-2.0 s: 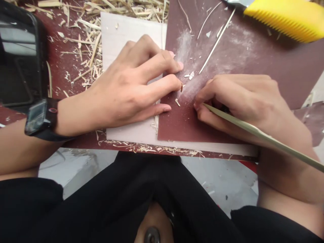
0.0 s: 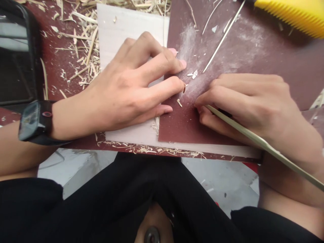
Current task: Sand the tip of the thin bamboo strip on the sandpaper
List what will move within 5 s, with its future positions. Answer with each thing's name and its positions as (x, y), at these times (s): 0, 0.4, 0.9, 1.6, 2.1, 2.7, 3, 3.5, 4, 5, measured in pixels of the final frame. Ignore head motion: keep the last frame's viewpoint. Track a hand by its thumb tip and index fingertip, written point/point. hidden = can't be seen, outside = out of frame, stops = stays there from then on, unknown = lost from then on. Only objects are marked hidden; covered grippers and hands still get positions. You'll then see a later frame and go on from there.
thin green bamboo strip: (267, 146) (267, 149) (267, 148) (270, 144) (270, 143) (266, 144) (265, 146) (264, 147) (262, 145) (258, 148)
left hand: (159, 105)/(179, 88) (160, 104)/(181, 88) (160, 103)/(181, 87) (162, 105)/(177, 85) (160, 105)/(177, 87) (161, 107)/(176, 88) (159, 106)/(176, 87) (162, 104)/(177, 86) (163, 107)/(176, 85) (166, 111)/(176, 87)
right hand: (202, 107)/(206, 114) (199, 107)/(201, 112) (200, 109)/(198, 111) (209, 105)/(206, 115) (206, 106)/(206, 114) (200, 108)/(202, 116) (199, 109)/(197, 113) (198, 110)/(197, 114) (198, 108)/(203, 116) (195, 111)/(201, 117)

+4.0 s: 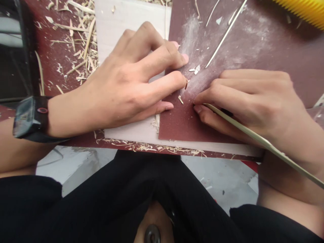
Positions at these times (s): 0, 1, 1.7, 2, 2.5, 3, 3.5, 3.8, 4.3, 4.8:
thin green bamboo strip: (266, 143) (261, 146) (255, 153) (261, 146) (264, 151) (269, 143) (270, 140) (271, 147) (275, 136) (274, 135)
right hand: (200, 105)/(205, 113) (197, 108)/(203, 114) (195, 112)/(199, 112) (202, 106)/(208, 113) (196, 109)/(218, 116) (193, 112)/(217, 119) (200, 107)/(206, 107) (200, 107)/(220, 115) (199, 105)/(221, 115) (197, 107)/(217, 118)

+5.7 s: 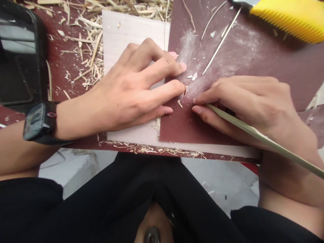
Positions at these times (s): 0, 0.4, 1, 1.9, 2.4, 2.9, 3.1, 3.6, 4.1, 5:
thin green bamboo strip: (266, 140) (271, 145) (272, 137) (268, 136) (269, 140) (265, 139) (264, 138) (256, 149) (260, 150) (263, 146)
left hand: (166, 108)/(179, 89) (161, 108)/(177, 87) (161, 107)/(179, 88) (167, 105)/(180, 90) (161, 106)/(179, 87) (162, 107)/(178, 89) (162, 107)/(179, 89) (161, 111)/(180, 92) (160, 111)/(179, 92) (162, 110)/(177, 88)
right hand: (201, 109)/(201, 112) (196, 110)/(214, 119) (196, 110)/(203, 114) (195, 110)/(201, 114) (194, 111)/(199, 113) (194, 111)/(200, 114) (196, 109)/(204, 115) (194, 113)/(200, 113) (193, 113)/(196, 111) (194, 113)/(200, 113)

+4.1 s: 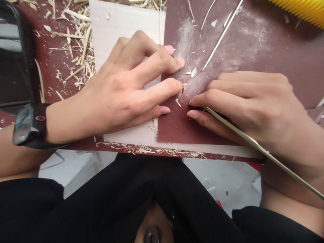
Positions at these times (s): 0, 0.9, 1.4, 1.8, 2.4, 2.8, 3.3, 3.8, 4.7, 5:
thin green bamboo strip: (265, 153) (268, 150) (266, 148) (268, 149) (263, 147) (261, 146) (258, 148) (249, 141) (260, 144) (264, 146)
left hand: (157, 110)/(177, 89) (160, 109)/(174, 86) (158, 108)/(176, 86) (156, 107)/(177, 86) (161, 108)/(176, 90) (160, 108)/(175, 88) (167, 109)/(177, 91) (160, 112)/(180, 87) (163, 113)/(175, 89) (159, 110)/(174, 87)
right hand: (192, 113)/(195, 110) (193, 112)/(199, 113) (192, 113)/(198, 113) (195, 112)/(197, 112) (194, 111)/(196, 111) (193, 113)/(198, 113) (195, 113)/(197, 111) (192, 121)/(194, 113) (203, 108)/(204, 111) (206, 108)/(206, 112)

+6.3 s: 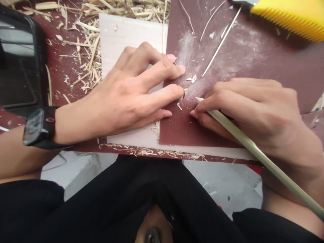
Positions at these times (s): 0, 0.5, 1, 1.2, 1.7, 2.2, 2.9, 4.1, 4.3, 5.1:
thin green bamboo strip: (261, 155) (282, 171) outside hidden hidden hidden outside hidden outside hidden
left hand: (162, 110)/(179, 92) (162, 110)/(175, 91) (163, 106)/(179, 88) (163, 105)/(182, 85) (166, 108)/(180, 86) (167, 107)/(177, 88) (168, 107)/(173, 89) (167, 106)/(182, 75) (166, 106)/(183, 72) (167, 107)/(185, 74)
right hand: (200, 115)/(202, 115) (194, 115)/(198, 115) (197, 99)/(216, 94) (186, 102)/(209, 107) (179, 112)/(209, 94) (179, 110)/(211, 100) (179, 121)/(202, 105) (180, 99)/(199, 96) (188, 92)/(205, 92) (179, 99)/(202, 92)

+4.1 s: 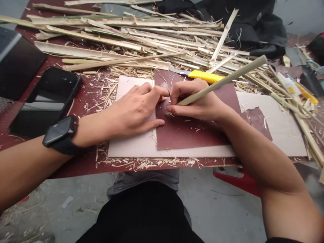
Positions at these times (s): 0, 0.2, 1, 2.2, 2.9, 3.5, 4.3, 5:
thin green bamboo strip: (220, 84) (220, 83) (218, 80) (217, 80) (218, 81) (216, 93) (217, 95) (216, 105)
right hand: (168, 111)/(179, 107) (171, 108)/(181, 105) (168, 111)/(179, 105) (168, 110)/(180, 105) (167, 112)/(179, 107) (168, 117)/(178, 111) (167, 114)/(181, 111) (168, 121)/(181, 115)

